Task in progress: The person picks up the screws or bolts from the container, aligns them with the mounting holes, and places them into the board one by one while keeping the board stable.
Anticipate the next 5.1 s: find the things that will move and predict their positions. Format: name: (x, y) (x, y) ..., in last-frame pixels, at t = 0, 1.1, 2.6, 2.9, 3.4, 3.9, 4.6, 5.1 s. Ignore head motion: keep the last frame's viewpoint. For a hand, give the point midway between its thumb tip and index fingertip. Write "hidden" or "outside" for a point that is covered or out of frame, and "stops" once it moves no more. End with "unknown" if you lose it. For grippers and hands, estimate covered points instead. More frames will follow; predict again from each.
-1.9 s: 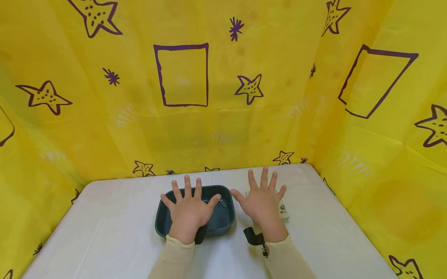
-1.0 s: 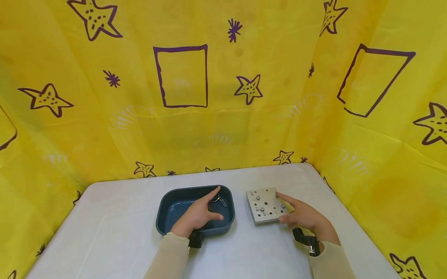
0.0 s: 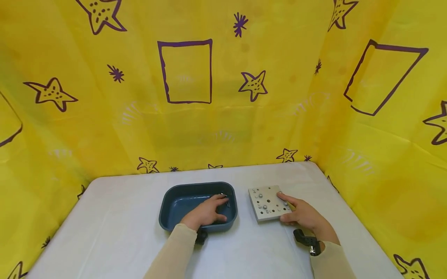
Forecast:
small silver screw: hidden (220, 208) (251, 189) (253, 192) (256, 196) (257, 198) stops
left hand: (225, 211) (221, 214) (249, 190) (251, 192) (255, 195) (255, 198) (251, 187) (227, 188)

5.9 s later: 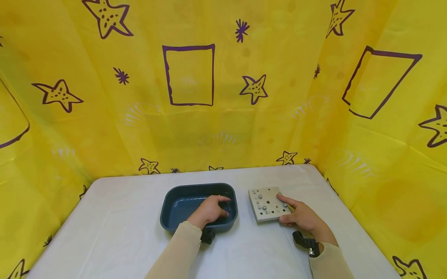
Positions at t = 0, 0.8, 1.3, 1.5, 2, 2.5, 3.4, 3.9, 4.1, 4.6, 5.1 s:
small silver screw: hidden (225, 205) (225, 204) (220, 195) (229, 189) (251, 194) (261, 207) (261, 209) (261, 210) stops
left hand: (227, 210) (223, 212) (224, 208) (223, 197) (229, 190) (250, 196) (261, 208) (261, 208) (261, 209) (261, 209) (241, 185)

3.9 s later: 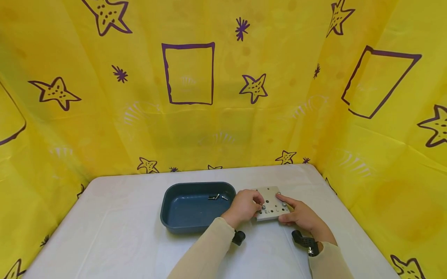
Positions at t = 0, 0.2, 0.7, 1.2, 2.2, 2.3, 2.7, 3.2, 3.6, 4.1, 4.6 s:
thin silver screw: hidden hidden hidden hidden hidden hidden hidden (228, 201) (228, 200) (232, 191) (247, 184)
left hand: (260, 208) (260, 208) (260, 208) (240, 185) (225, 205) (224, 206) (225, 206) (226, 207) (227, 203) (232, 193) (246, 185)

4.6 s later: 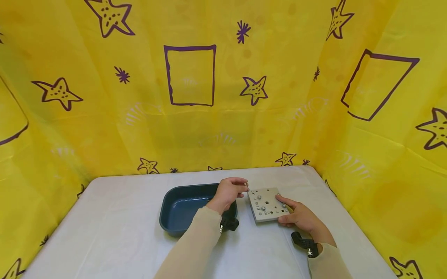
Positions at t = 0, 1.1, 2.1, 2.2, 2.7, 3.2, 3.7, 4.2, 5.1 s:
thin silver screw: (247, 185) (253, 189) (253, 191) stops
left hand: (246, 186) (251, 189) (251, 191) (251, 190) (236, 180) (211, 197) (209, 203) (209, 204) (206, 207)

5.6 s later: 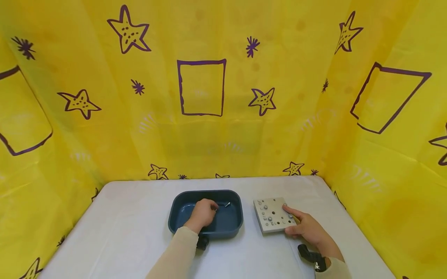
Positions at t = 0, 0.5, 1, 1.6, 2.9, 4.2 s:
short silver bolt: (217, 207) (227, 197) (272, 211) (278, 218) (278, 222) (278, 222)
left hand: (213, 211) (227, 199) (271, 213) (278, 219) (267, 197) (228, 209)

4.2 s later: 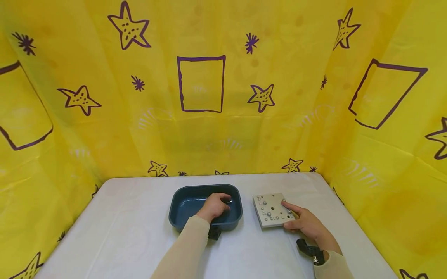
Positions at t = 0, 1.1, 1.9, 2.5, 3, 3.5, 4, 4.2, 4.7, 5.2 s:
large silver bolt: (228, 201) (226, 199) (253, 191) (270, 201) (272, 203) (272, 204) stops
left hand: (228, 205) (226, 201) (252, 192) (268, 201) (271, 205) (271, 205) (241, 182) (227, 187) (223, 201) (229, 207)

